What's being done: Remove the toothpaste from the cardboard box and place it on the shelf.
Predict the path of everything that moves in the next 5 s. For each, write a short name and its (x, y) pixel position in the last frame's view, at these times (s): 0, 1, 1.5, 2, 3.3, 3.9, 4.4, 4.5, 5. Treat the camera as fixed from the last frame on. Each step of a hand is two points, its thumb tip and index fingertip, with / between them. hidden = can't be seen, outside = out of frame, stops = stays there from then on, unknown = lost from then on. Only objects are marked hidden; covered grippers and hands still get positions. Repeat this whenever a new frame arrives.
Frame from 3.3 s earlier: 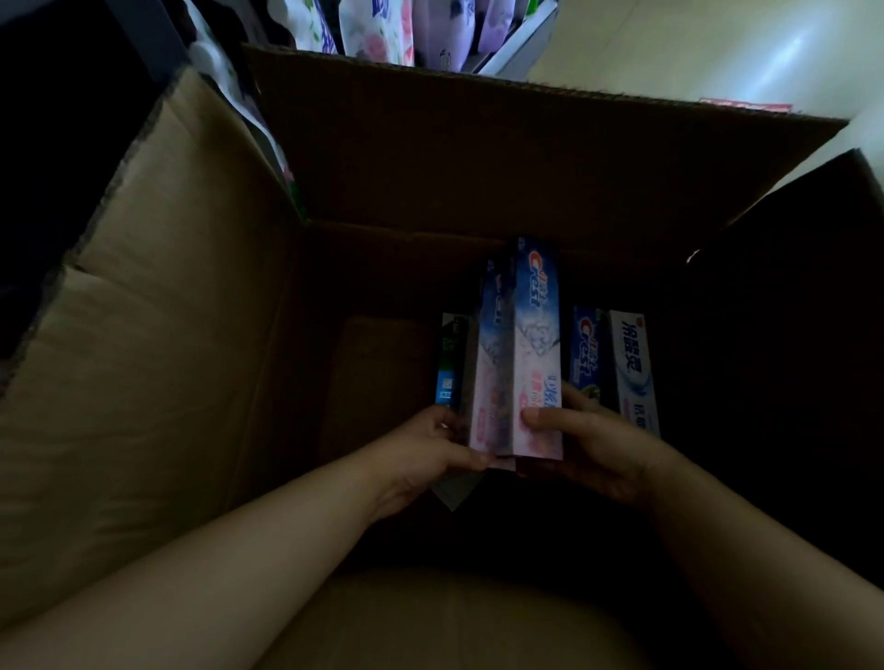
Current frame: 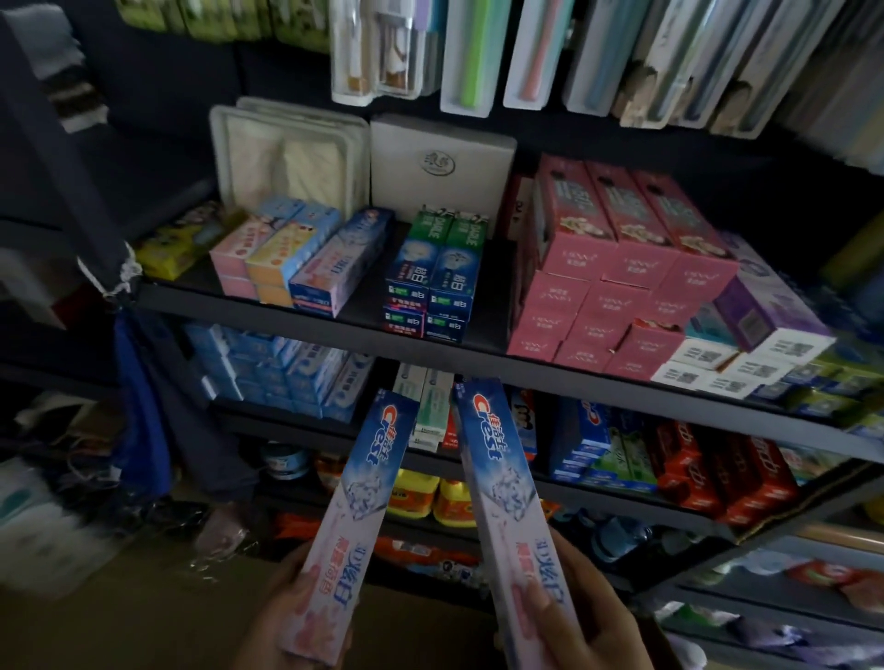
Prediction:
pink and blue Crest toothpaste box: (508, 518) hidden hidden (387, 295) hidden (383, 330) stops
pink and blue Crest toothpaste box: hidden hidden hidden (220, 350) (355, 233) (376, 246) (377, 246) (375, 243) (384, 255)

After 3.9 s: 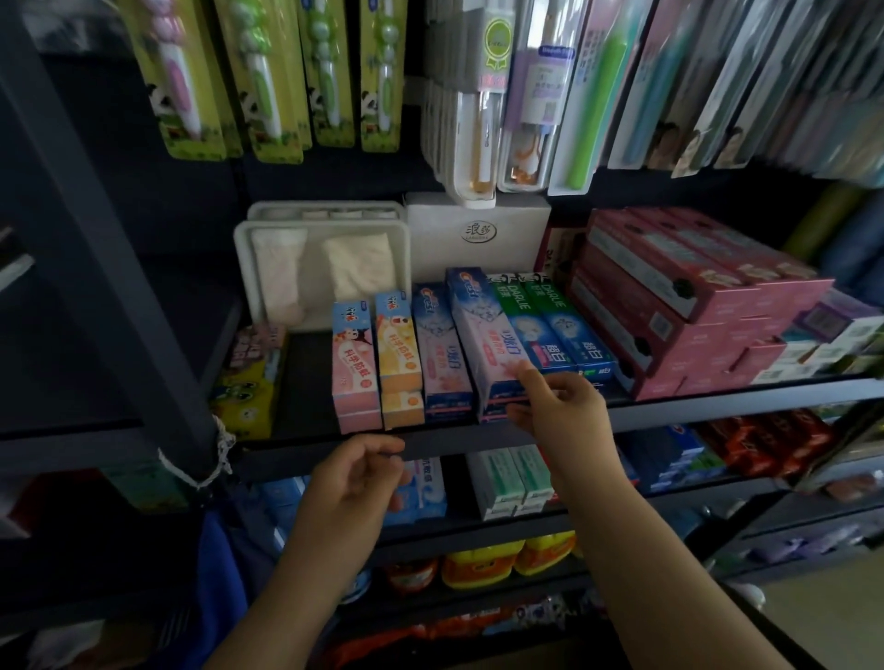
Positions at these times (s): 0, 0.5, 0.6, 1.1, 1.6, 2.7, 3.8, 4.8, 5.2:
pink and blue Crest toothpaste box: (486, 333) (485, 332) (485, 331) (507, 335) stops
left hand: (392, 455)/(408, 448) (393, 479)/(409, 478) (398, 482)/(415, 480) (546, 556)/(558, 566) outside outside outside outside outside
right hand: (517, 360)/(526, 387) (521, 358)/(523, 389) (520, 356)/(527, 389) (713, 554)/(710, 553) outside outside outside outside outside

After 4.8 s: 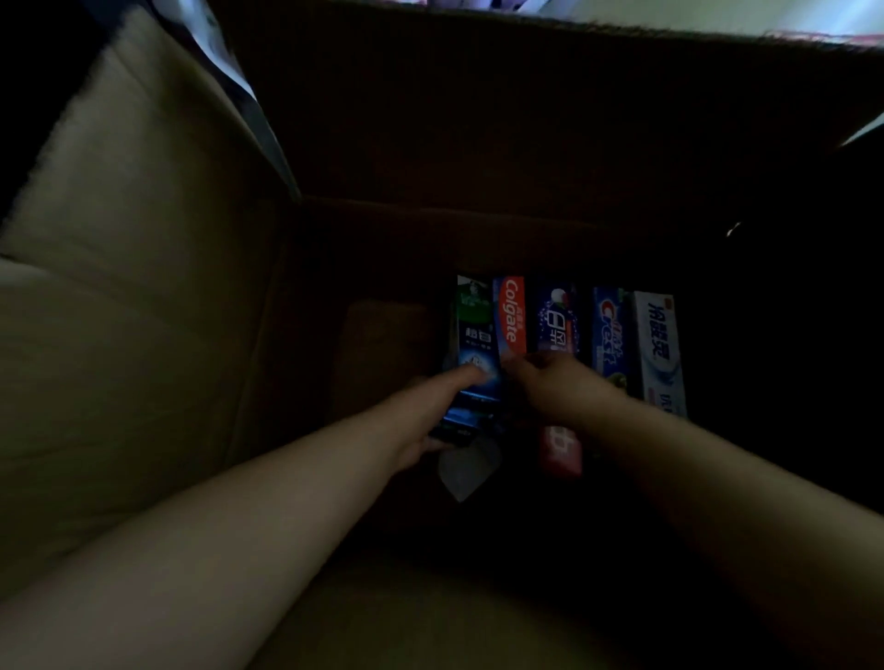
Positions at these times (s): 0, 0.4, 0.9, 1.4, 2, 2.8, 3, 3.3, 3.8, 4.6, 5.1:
green and blue Darlie toothpaste box: (475, 345) (506, 248) hidden hidden hidden hidden hidden hidden hidden hidden hidden
green and blue Darlie toothpaste box: (454, 394) (386, 390) hidden hidden hidden hidden hidden hidden hidden hidden hidden
left hand: (490, 375)/(479, 385) (439, 371)/(405, 432) unknown
right hand: (497, 351)/(499, 374) (471, 344)/(467, 408) unknown

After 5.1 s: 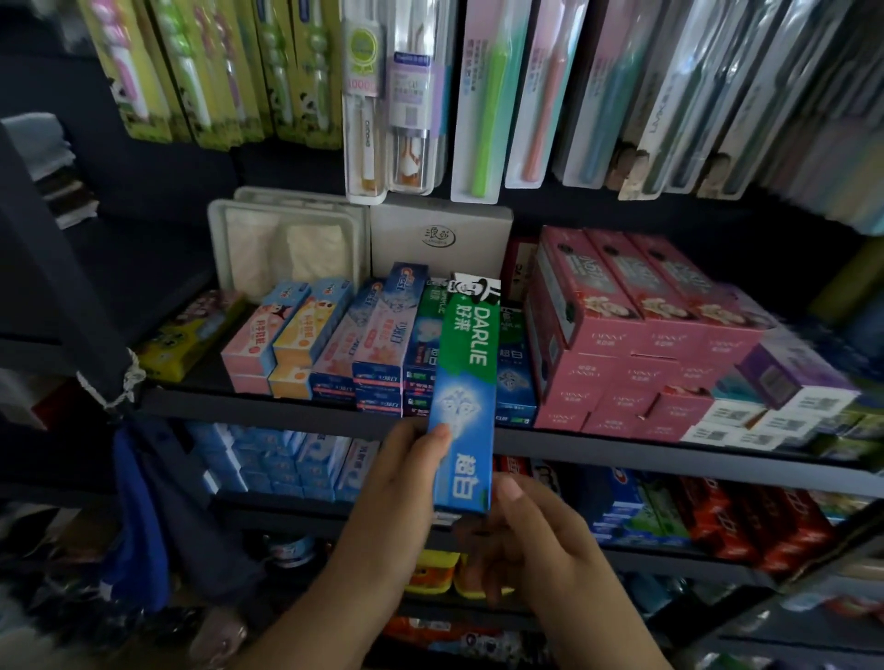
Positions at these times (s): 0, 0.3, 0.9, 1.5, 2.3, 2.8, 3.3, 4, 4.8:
green and blue Darlie toothpaste box: (467, 394) (518, 358) stops
left hand: (442, 421)/(466, 430) (472, 369)/(485, 376) (360, 515)/(378, 517) (452, 584)/(461, 603) outside outside outside outside outside
right hand: (491, 476)/(458, 489) (532, 403)/(506, 438) (538, 385)/(524, 406) (621, 608)/(613, 601) outside outside outside outside outside

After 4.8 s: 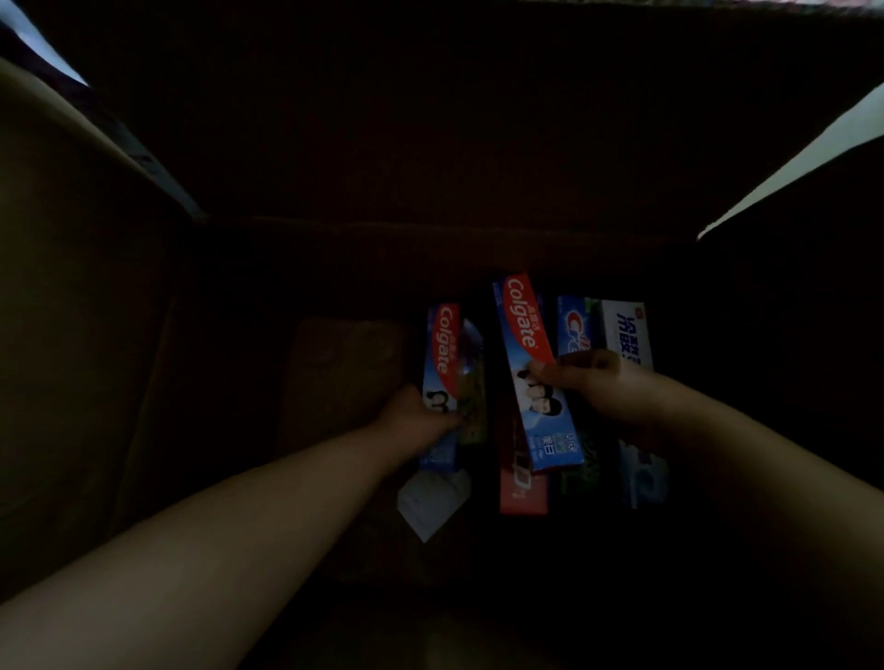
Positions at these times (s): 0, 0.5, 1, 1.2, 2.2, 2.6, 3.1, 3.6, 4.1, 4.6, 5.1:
red and blue Colgate toothpaste box: (537, 373) (515, 389) (490, 385) hidden hidden hidden hidden hidden hidden hidden hidden
red and blue Colgate toothpaste box: (442, 385) (410, 376) (406, 397) (340, 371) hidden hidden hidden hidden hidden hidden hidden
left hand: (464, 422)/(451, 394) (420, 365)/(422, 381) (428, 409)/(400, 379) (453, 431)/(322, 329) unknown
right hand: (525, 367)/(523, 385) (506, 391)/(500, 395) (479, 416)/(464, 394) (494, 377)/(469, 310) unknown

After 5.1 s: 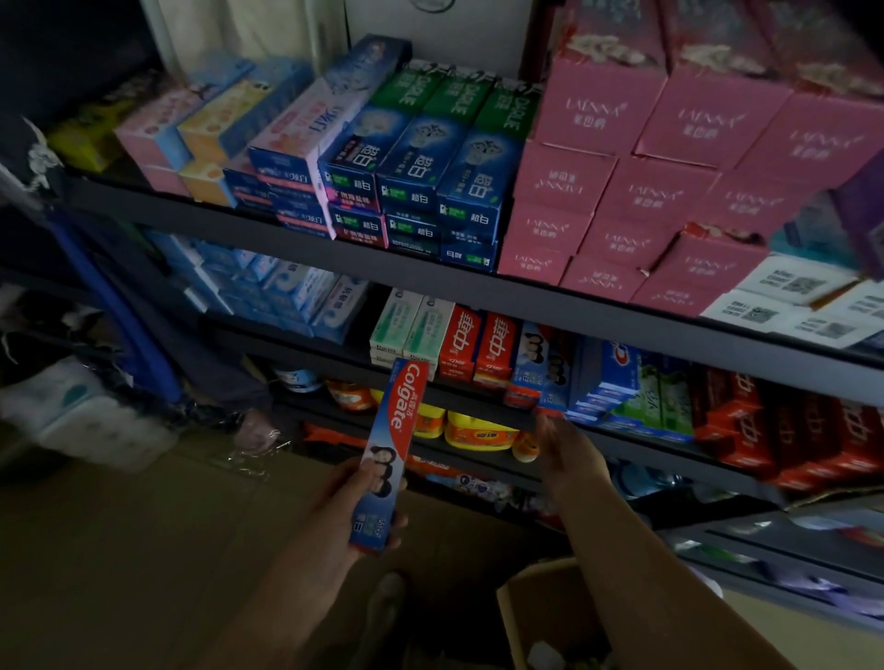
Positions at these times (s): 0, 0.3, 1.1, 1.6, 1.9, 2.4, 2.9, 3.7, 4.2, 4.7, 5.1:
red and blue Colgate toothpaste box: (557, 376) (554, 404) (554, 404) (554, 404) (554, 404) (554, 404) (554, 404) hidden hidden hidden hidden
red and blue Colgate toothpaste box: (388, 453) (464, 422) (566, 377) (561, 377) (561, 373) (564, 373) (564, 373) hidden hidden hidden hidden
left hand: (381, 466)/(392, 467) (471, 443)/(467, 435) (395, 437)/(403, 434) (373, 444)/(383, 441) (367, 443)/(377, 441) (381, 446)/(388, 448) (532, 558)/(537, 568) outside (584, 669)/(583, 658) outside outside
right hand: (544, 418)/(539, 417) (485, 463)/(459, 483) (560, 396)/(544, 404) (555, 404)/(543, 416) (555, 397)/(543, 402) (566, 422)/(555, 430) outside outside outside outside outside

